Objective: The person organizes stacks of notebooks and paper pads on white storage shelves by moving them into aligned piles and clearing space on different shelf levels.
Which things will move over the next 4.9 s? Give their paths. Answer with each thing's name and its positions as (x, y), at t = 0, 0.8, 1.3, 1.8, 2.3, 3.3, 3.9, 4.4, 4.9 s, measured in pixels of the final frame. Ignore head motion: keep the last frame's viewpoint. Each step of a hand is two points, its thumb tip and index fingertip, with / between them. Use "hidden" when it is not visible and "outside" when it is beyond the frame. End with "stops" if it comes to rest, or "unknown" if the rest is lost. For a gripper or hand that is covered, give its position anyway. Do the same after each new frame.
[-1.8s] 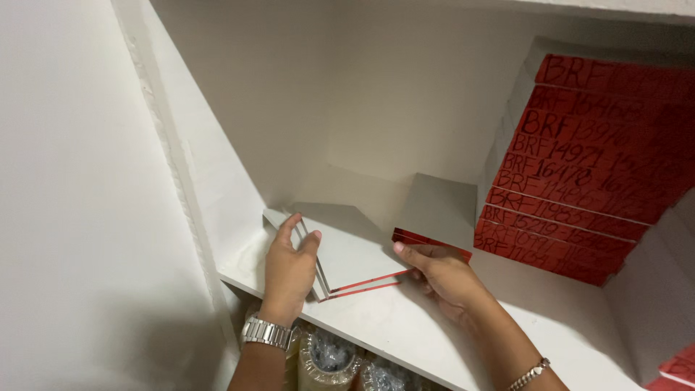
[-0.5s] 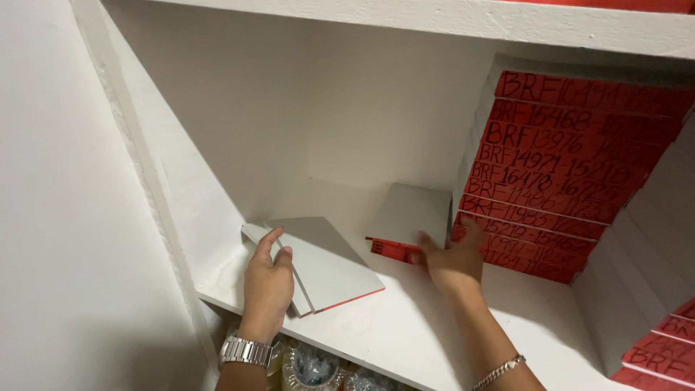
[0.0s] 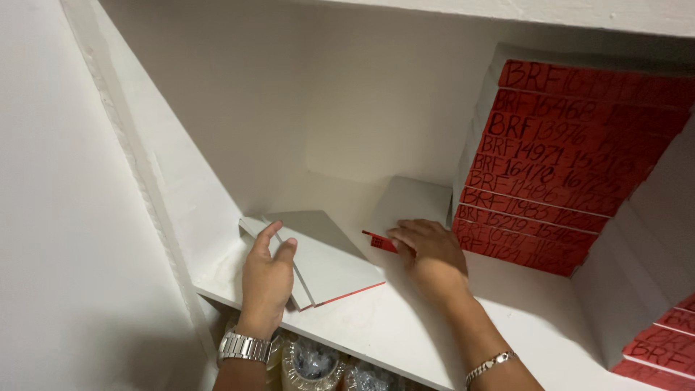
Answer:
thin white pad with red spine: (328, 258) (326, 259) (317, 255) (332, 259) (401, 204) (418, 206) (419, 201) (413, 211) hidden
thin white pad with red spine: (301, 295) (302, 298) (291, 307) (294, 302) (310, 265) (312, 266) (313, 266) (305, 262) (379, 194)
left hand: (290, 247)/(283, 229) (289, 258)/(283, 230) (283, 258)/(272, 220) (281, 254)/(274, 224) (283, 258)/(279, 227) (283, 259)/(280, 227) (283, 256)/(277, 226) (282, 251)/(236, 218) (287, 251)/(249, 222)
right hand: (399, 248)/(390, 240) (418, 243)/(404, 235) (357, 268)/(368, 260) (369, 259)/(364, 252) (430, 227)/(439, 215) (398, 247)/(387, 230) (402, 238)/(394, 223) (333, 271)/(342, 269) (401, 216)/(416, 197)

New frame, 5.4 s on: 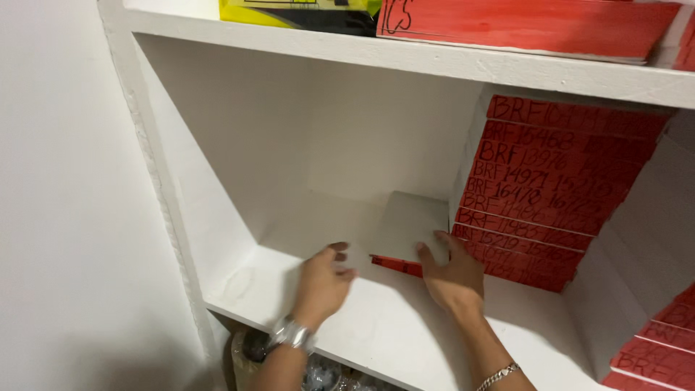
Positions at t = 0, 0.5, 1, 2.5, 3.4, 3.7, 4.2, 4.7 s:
left hand: (357, 278)/(350, 255) (385, 253)/(376, 239) (383, 248)/(380, 237) (380, 262)/(379, 241) (378, 262)/(378, 240) (380, 264)/(379, 241) (380, 259)/(377, 244) (385, 262)/(378, 240)
right hand: (421, 251)/(435, 239) (418, 257)/(438, 244) (427, 256)/(444, 246) (425, 273)/(451, 254) (424, 286)/(445, 261) (427, 285)/(450, 260) (439, 278)/(457, 254) (434, 266)/(460, 251)

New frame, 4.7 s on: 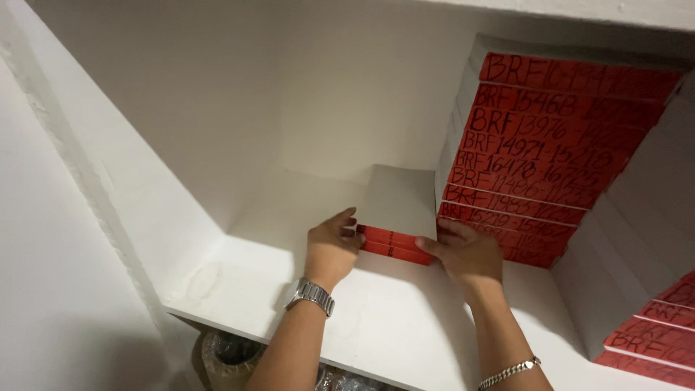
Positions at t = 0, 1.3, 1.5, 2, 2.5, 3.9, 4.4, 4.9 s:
thin white pad with red spine: (399, 202) (409, 182) (406, 210) stops
left hand: (365, 244)/(357, 221) (372, 231)/(381, 224) (362, 248)/(384, 233) (447, 308)/(451, 301) outside outside outside outside
right hand: (418, 248)/(444, 229) (382, 214)/(382, 211) (427, 345)/(430, 300) outside outside outside outside outside

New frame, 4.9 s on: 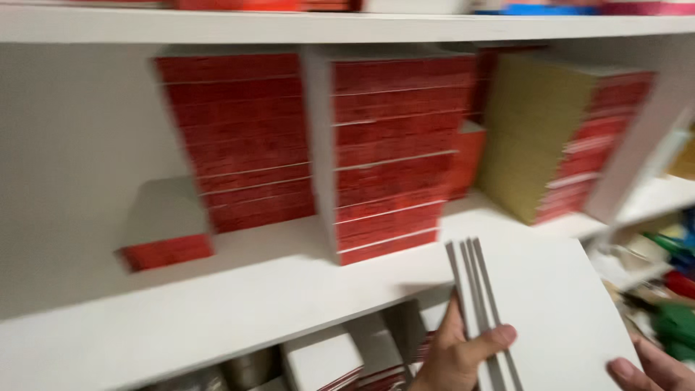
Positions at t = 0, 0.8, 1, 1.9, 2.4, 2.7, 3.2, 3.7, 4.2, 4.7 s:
bunch of white pads with red spines: (543, 320) (40, 323) (16, 302) (13, 295) (16, 293) (15, 294) (13, 291) (6, 294) outside (9, 300)
thin white pad with red spine: hidden (120, 247) (110, 215) (119, 209) (126, 204) (123, 204) (103, 205) (103, 205) (103, 205) hidden
thin white pad with red spine: hidden hidden hidden hidden hidden hidden hidden outside outside (95, 220)
left hand: (507, 335)/(491, 289) outside outside outside outside outside outside outside outside outside
right hand: (595, 357)/(579, 336) (153, 245)/(161, 220) (149, 216)/(155, 193) (131, 261)/(110, 248) (125, 248)/(107, 236) (123, 248)/(108, 234) (84, 246)/(93, 240) (47, 275)/(85, 271) (93, 249)/(118, 239) (153, 217)/(165, 203)

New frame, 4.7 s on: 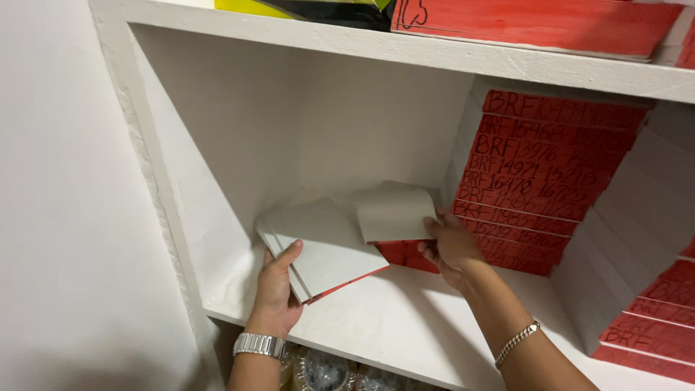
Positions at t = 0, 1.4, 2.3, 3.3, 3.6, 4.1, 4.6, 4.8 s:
bunch of white pads with red spines: (320, 250) (323, 249) (323, 247) (296, 259) (309, 267) (320, 251) stops
thin white pad with red spine: (396, 214) (412, 204) (413, 197) (416, 205) (416, 205) hidden hidden hidden
thin white pad with red spine: hidden hidden hidden (332, 247) (345, 215) (409, 208) stops
right hand: (429, 225)/(432, 215) (398, 243)/(384, 227) (390, 240)/(372, 233) (359, 255)/(359, 246) (375, 229)/(386, 210) (432, 228)/(430, 219) (417, 239)/(427, 217) (386, 255)/(379, 238)

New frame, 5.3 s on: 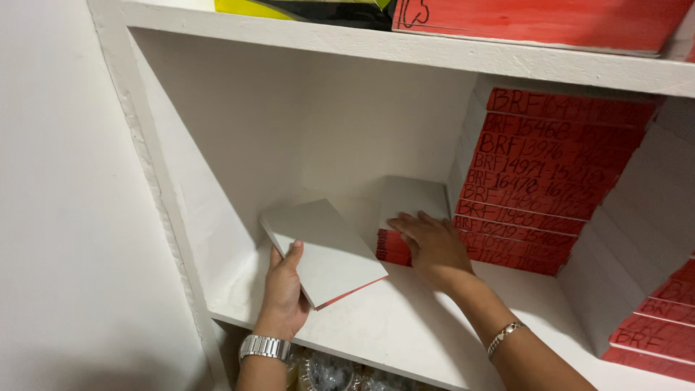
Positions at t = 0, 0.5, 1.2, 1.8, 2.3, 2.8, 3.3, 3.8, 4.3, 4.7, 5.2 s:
bunch of white pads with red spines: (325, 252) (325, 252) (325, 253) (304, 258) (302, 267) (321, 252) stops
thin white pad with red spine: hidden hidden hidden (329, 247) (333, 237) (406, 210) (414, 209) (416, 207) (416, 202) (416, 200) (413, 197)
right hand: (410, 242)/(390, 228) (412, 246)/(387, 226) (402, 241)/(384, 223) (362, 261)/(375, 266) (370, 252)/(363, 240) (429, 233)/(430, 233) (424, 245)/(451, 226) (405, 250)/(397, 235) (409, 237)/(400, 225) stops

